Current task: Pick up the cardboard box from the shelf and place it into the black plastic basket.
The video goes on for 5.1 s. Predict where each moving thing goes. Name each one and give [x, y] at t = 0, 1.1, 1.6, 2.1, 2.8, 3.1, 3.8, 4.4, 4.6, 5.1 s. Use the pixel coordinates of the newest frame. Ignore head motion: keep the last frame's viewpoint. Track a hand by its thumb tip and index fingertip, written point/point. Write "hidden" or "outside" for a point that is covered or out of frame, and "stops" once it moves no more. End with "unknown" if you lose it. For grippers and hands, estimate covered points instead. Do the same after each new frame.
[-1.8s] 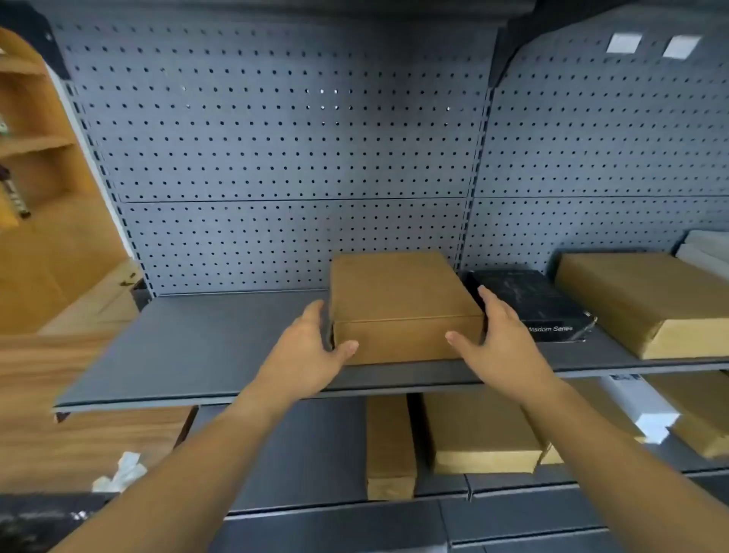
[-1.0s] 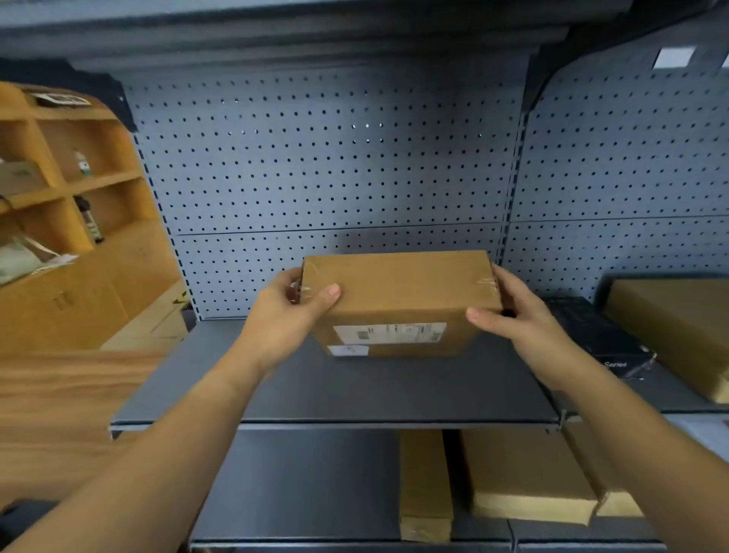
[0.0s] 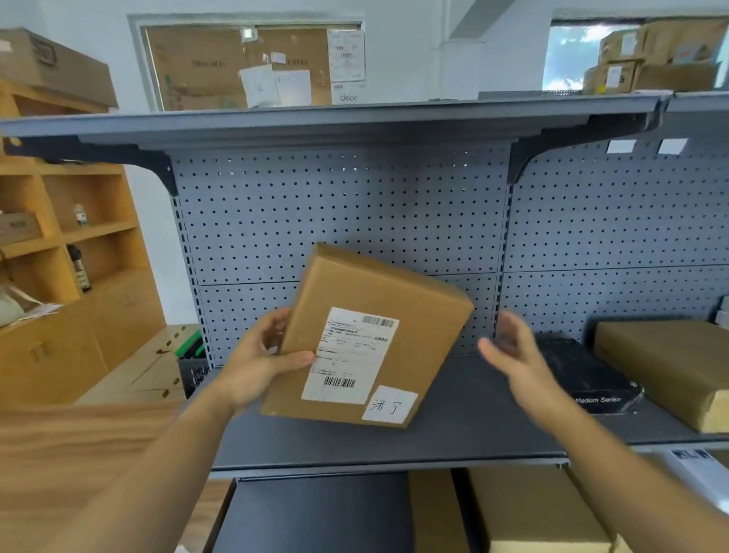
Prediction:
cardboard box with square handwritten note: [367, 339] [380, 317] [378, 317] [372, 374] [373, 391] stops
black Wisdom Series box: [587, 376] [587, 376] [587, 376] [587, 376] [587, 376] [587, 376] [595, 370] [606, 351] [605, 342] [605, 335]
left hand: [318, 360]/[304, 315] [288, 322]/[307, 313] [287, 322]/[304, 314] [315, 372]/[330, 374] [333, 370]/[321, 366] [446, 353]/[424, 327] [568, 367]/[549, 378] [576, 382]/[570, 359] [575, 385]/[554, 358] [574, 386]/[553, 353]
right hand: [479, 339]/[494, 307] [471, 334]/[463, 310] [469, 333]/[460, 310] [436, 359]/[430, 366] [449, 363]/[447, 365] [528, 359]/[531, 348] [625, 370]/[626, 367] [631, 388]/[635, 363] [635, 389]/[643, 361] [636, 396]/[642, 353]

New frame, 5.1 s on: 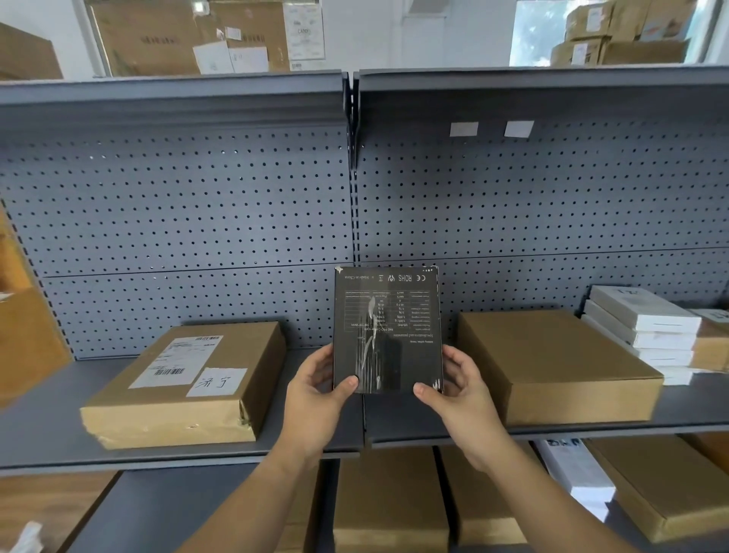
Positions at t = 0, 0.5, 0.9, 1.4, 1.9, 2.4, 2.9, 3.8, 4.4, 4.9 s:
black Wisdom Series box: [387, 330] [388, 327] [383, 327] [388, 330] [378, 322] [381, 335] [394, 366] [388, 314] [356, 317] outside
left hand: [354, 382]/[339, 348] [353, 381]/[338, 345] [347, 380]/[336, 345] [350, 375]/[342, 339] [395, 357]/[369, 323] [369, 382]/[359, 340] [345, 315]/[352, 281] [337, 318]/[330, 292] [261, 335]/[261, 311] outside
right hand: [417, 391]/[438, 347] [416, 395]/[436, 343] [425, 381]/[433, 345] [435, 369]/[419, 349] [402, 384]/[393, 354] [421, 366]/[439, 346] [433, 333]/[426, 295] [429, 316]/[442, 284] [401, 311]/[409, 284] [83, 400]/[69, 367]

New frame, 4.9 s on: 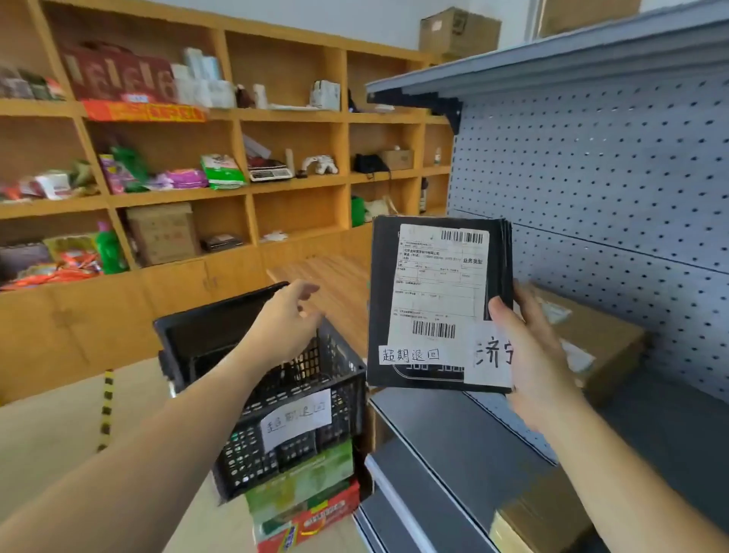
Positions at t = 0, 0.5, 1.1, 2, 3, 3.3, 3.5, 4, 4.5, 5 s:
black Wisdom Series box: [440, 303] [248, 293] [252, 331] [244, 409] [243, 365] [243, 365] [243, 365] hidden hidden hidden
left hand: [324, 307]/[318, 285] [193, 319]/[190, 305] [236, 344]/[232, 347] [251, 419]/[254, 423] [243, 354]/[236, 356] [260, 300]/[258, 295] [289, 269]/[292, 262] [440, 294]/[458, 277] unknown
right hand: [492, 303]/[494, 275] [286, 287]/[287, 271] [267, 320]/[265, 315] [263, 401]/[270, 397] [257, 354]/[260, 350] [267, 298]/[272, 294] [294, 268]/[309, 262] [453, 324]/[491, 307] unknown

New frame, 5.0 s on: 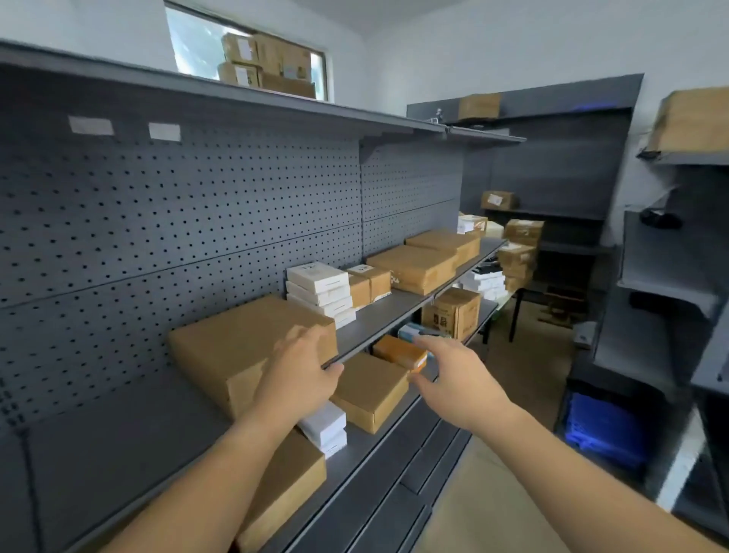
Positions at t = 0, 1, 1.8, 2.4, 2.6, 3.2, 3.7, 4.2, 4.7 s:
cardboard box with narrow handwritten label: [245, 348] [265, 337] [271, 317] [238, 311] [251, 322] [266, 302] [255, 284] [259, 279] [185, 333]
left hand: [340, 357]/[329, 328] [256, 362]/[212, 352] [254, 284]/[202, 241] [224, 275]/[182, 239] [236, 286]/[178, 260] [246, 285]/[215, 242] [225, 301]/[187, 282] [231, 294]/[193, 274] [173, 383]/[110, 361]
right hand: [408, 371]/[410, 332] [324, 327]/[322, 290] [318, 272]/[300, 230] [318, 278]/[302, 234] [310, 268]/[296, 228] [304, 219]/[295, 179] [327, 263]/[317, 242] [331, 257]/[321, 240] [285, 289]/[259, 265]

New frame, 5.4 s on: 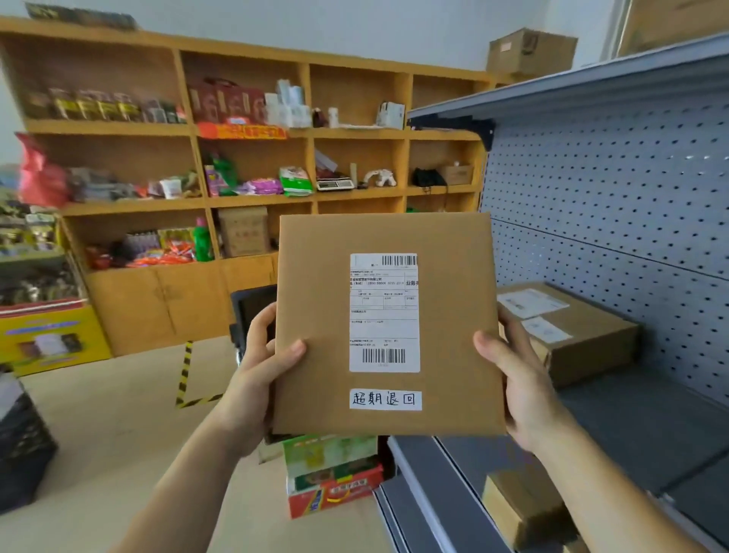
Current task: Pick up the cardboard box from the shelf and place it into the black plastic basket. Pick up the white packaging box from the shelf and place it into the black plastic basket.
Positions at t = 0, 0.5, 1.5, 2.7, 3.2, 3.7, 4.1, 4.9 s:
cardboard box with narrow handwritten label: [387, 324] [325, 265] [324, 306] [340, 364] [340, 366] [340, 356] [340, 356] hidden
left hand: [305, 347]/[293, 305] [273, 279]/[261, 259] [296, 318]/[292, 314] [326, 371]/[313, 364] [331, 377]/[329, 359] [331, 357]/[331, 346] [342, 284]/[346, 278] [456, 293]/[476, 285]
right hand: [479, 338]/[480, 302] [373, 270]/[381, 254] [346, 298]/[350, 292] [344, 376]/[343, 362] [347, 376]/[343, 361] [344, 354]/[345, 344] [350, 284]/[356, 275] [452, 313]/[493, 296]

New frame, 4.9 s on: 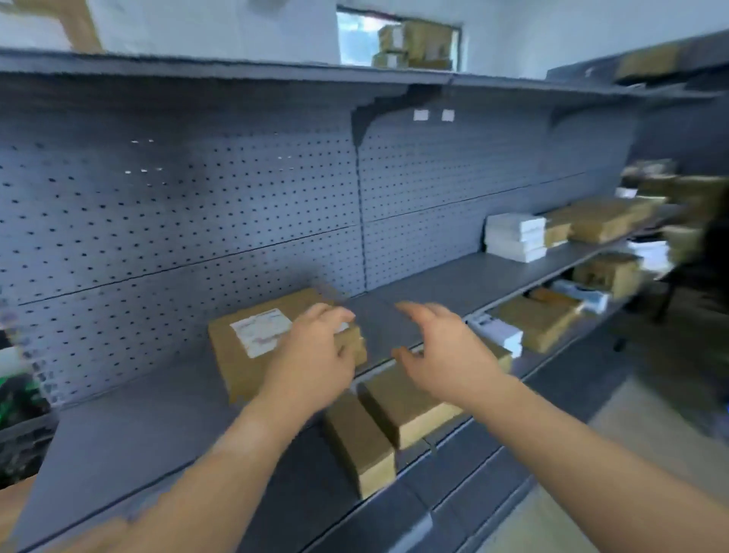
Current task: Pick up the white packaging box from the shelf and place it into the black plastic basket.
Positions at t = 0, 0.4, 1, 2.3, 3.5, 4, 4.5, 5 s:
white packaging box with handwriting: [515, 222] [515, 222] [515, 222] [515, 222] [523, 217] [540, 205] [546, 203] [549, 200]
left hand: [352, 339]/[352, 314] [707, 302]/[701, 274] outside [566, 221]/[548, 214] [554, 220]/[551, 217] [577, 207]/[569, 200] [583, 202]/[577, 195] [588, 199]/[585, 186]
right hand: [396, 347]/[398, 299] outside outside [584, 221]/[575, 207] [564, 219]/[562, 208] [586, 203]/[581, 194] [592, 201]/[584, 193] [596, 202]/[592, 189]

